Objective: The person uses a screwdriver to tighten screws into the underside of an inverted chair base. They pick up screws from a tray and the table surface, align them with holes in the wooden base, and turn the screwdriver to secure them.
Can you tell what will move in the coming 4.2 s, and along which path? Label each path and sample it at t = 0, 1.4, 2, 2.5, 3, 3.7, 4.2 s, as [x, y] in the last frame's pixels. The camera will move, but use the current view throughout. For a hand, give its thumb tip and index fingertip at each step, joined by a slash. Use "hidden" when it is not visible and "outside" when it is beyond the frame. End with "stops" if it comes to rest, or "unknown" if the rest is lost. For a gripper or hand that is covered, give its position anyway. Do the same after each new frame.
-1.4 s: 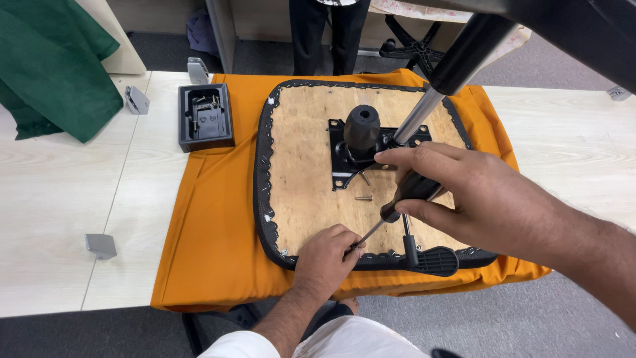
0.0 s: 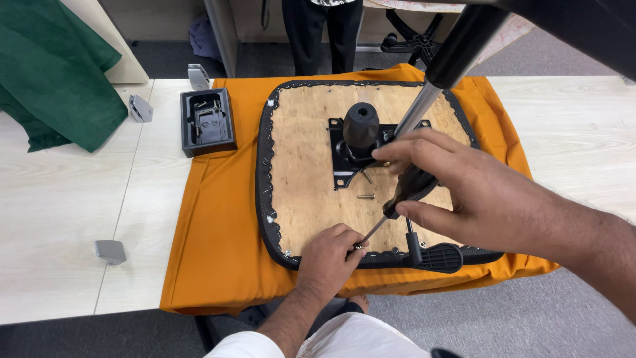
right hand: [394, 209]/[377, 157] [418, 214]/[395, 164] [407, 211]/[390, 167] [391, 212]/[386, 167] [398, 213]/[376, 162] [397, 215]/[372, 162] [404, 205]/[375, 154]

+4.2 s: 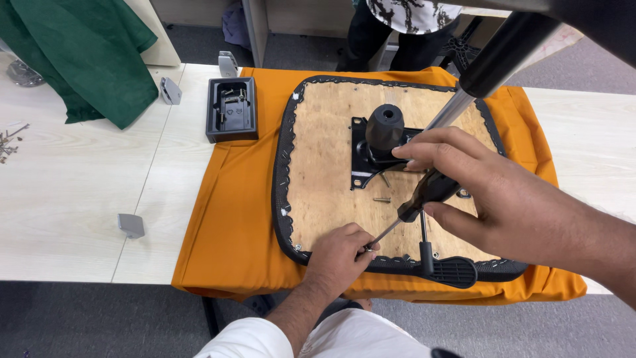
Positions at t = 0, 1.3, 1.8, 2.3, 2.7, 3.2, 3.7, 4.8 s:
black-handled screwdriver: [415, 205] [417, 216] [421, 217] [433, 215] [411, 215] [409, 213] [415, 217] [416, 217]
right hand: [418, 209]/[395, 155] [420, 225]/[404, 173] [429, 228]/[410, 172] [443, 220]/[422, 168] [415, 229]/[400, 175] [404, 224]/[392, 180] [407, 226]/[390, 155] [411, 232]/[396, 172]

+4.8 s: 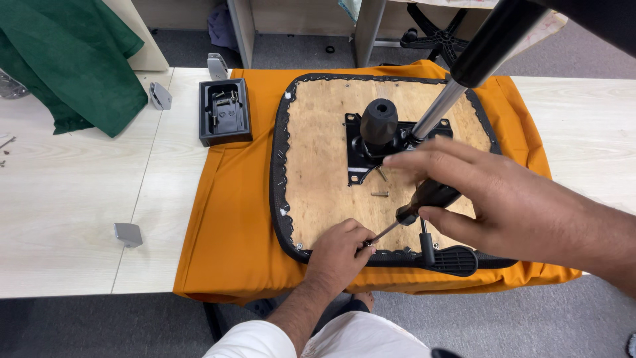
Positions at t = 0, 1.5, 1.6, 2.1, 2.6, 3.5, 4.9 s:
right hand: [411, 222]/[392, 165] [412, 217]/[396, 166] [412, 217]/[398, 166] [409, 222]/[386, 156] [412, 226]/[394, 169] [410, 215]/[393, 166] [432, 218]/[420, 169]

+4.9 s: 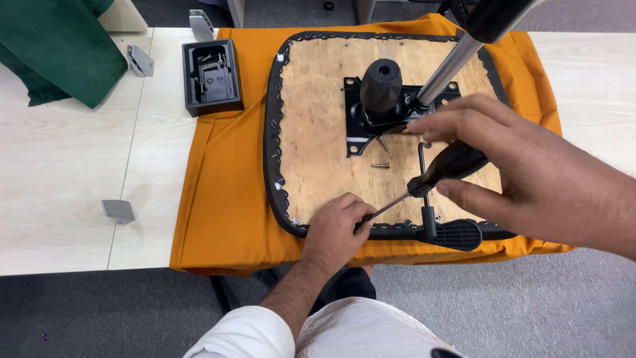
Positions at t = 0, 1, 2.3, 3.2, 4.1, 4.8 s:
black-handled screwdriver: [427, 180] [421, 174] [414, 177] [413, 179] [417, 182] [420, 183]
right hand: [435, 188]/[423, 133] [430, 177]/[407, 113] [411, 184]/[386, 130] [405, 191]/[387, 123] [411, 186]/[396, 127] [413, 188]/[396, 129]

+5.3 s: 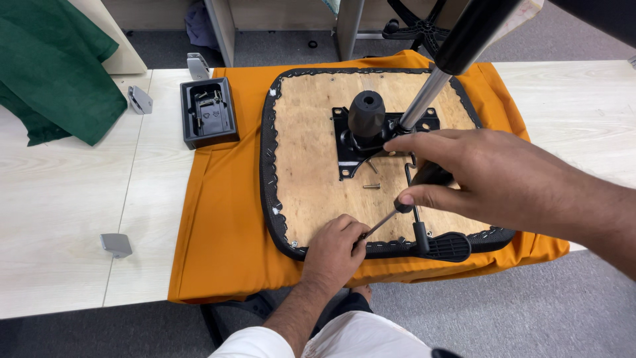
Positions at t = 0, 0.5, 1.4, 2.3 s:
right hand: [405, 203]/[387, 144] [409, 208]/[382, 149] [405, 206]/[403, 173] [412, 204]/[431, 181]

